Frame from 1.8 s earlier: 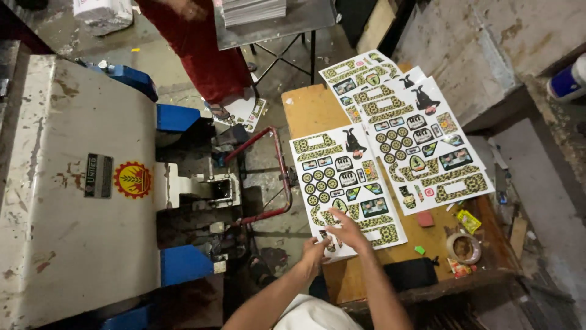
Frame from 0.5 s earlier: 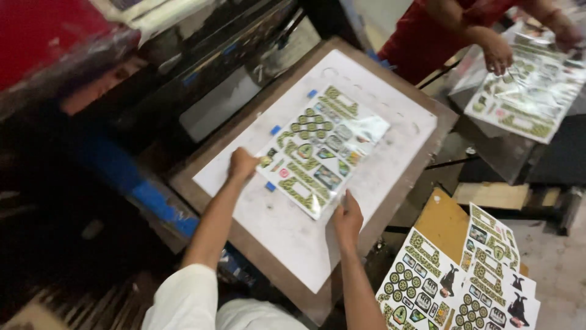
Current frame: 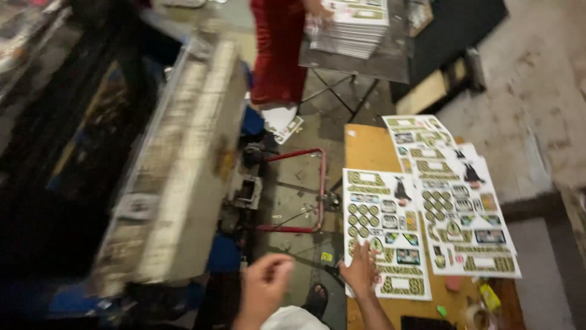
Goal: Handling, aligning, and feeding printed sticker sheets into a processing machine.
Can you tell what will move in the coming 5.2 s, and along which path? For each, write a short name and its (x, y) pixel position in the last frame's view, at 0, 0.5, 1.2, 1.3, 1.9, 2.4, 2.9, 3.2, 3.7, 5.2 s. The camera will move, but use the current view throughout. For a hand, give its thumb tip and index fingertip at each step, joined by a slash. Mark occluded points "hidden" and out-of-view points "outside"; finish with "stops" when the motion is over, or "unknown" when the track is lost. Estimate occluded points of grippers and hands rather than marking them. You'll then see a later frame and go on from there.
printed sticker sheet: (385, 233) (392, 230) (337, 202) (298, 161) (226, 151) hidden hidden hidden hidden outside
printed sticker sheet: hidden hidden (390, 230) (390, 230) (390, 230) (390, 230) (396, 239) (403, 244) (375, 235) hidden
left hand: (285, 265)/(287, 263) (360, 280)/(357, 277) (309, 243)/(311, 244) (262, 233)/(268, 235) (176, 192)/(174, 195) (234, 258)/(241, 257) (353, 309)/(349, 297) (351, 313)/(336, 290) (355, 264)/(352, 251) (325, 299)/(323, 296)
right hand: (341, 261)/(356, 241) (357, 266)/(364, 246) (365, 249)/(354, 242) (342, 224)/(335, 212) (257, 193)/(260, 175) (348, 270)/(363, 246) (358, 288)/(367, 263) (358, 289)/(364, 263) (405, 262)/(397, 256) (335, 274)/(343, 250)

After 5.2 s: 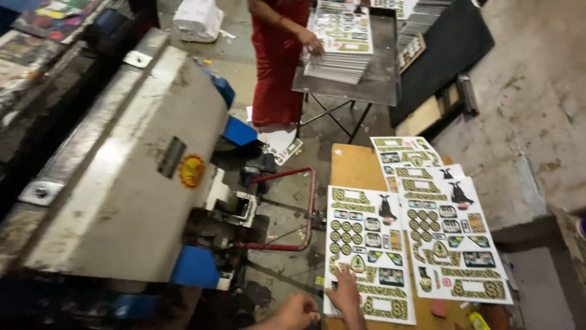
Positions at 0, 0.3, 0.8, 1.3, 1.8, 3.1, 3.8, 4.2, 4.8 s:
printed sticker sheet: (368, 252) (367, 246) (343, 228) (242, 155) (204, 151) hidden (339, 29) stops
printed sticker sheet: hidden hidden (379, 231) (379, 231) (379, 231) (352, 250) (233, 157) (208, 161) hidden
left hand: (316, 312)/(314, 308) (342, 289)/(341, 289) (326, 250)/(326, 241) (197, 200)/(202, 203) (152, 197)/(149, 197) (326, 298)/(326, 293) (179, 206)/(182, 212) (140, 204)/(138, 208) (290, 297)/(290, 292)
right hand: (328, 288)/(337, 264) (339, 278)/(350, 260) (370, 272)/(367, 264) (280, 190)/(282, 178) (258, 198)/(258, 182) (382, 304)/(408, 295) (256, 202)/(255, 189) (228, 203)/(229, 189) (312, 287)/(329, 263)

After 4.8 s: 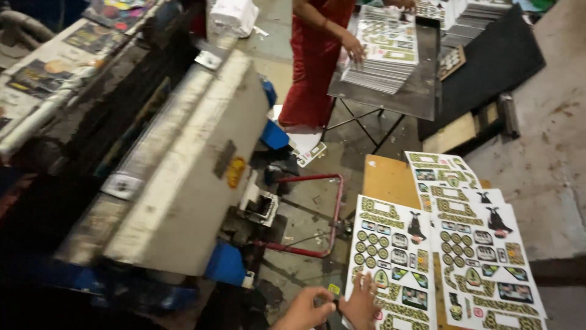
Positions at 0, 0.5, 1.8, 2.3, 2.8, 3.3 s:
printed sticker sheet: (392, 266) (401, 277) (236, 147) (168, 167) hidden hidden
printed sticker sheet: hidden hidden (394, 249) (394, 249) (397, 277) (396, 270)
left hand: (329, 302)/(328, 298) (369, 326)/(363, 319) (197, 186)/(194, 187) (268, 265)/(273, 267) outside (374, 297)/(376, 280)
right hand: (343, 296)/(362, 274) (362, 306)/(373, 281) (273, 188)/(276, 175) (353, 292)/(367, 270) (358, 307)/(365, 283) (416, 329)/(419, 316)

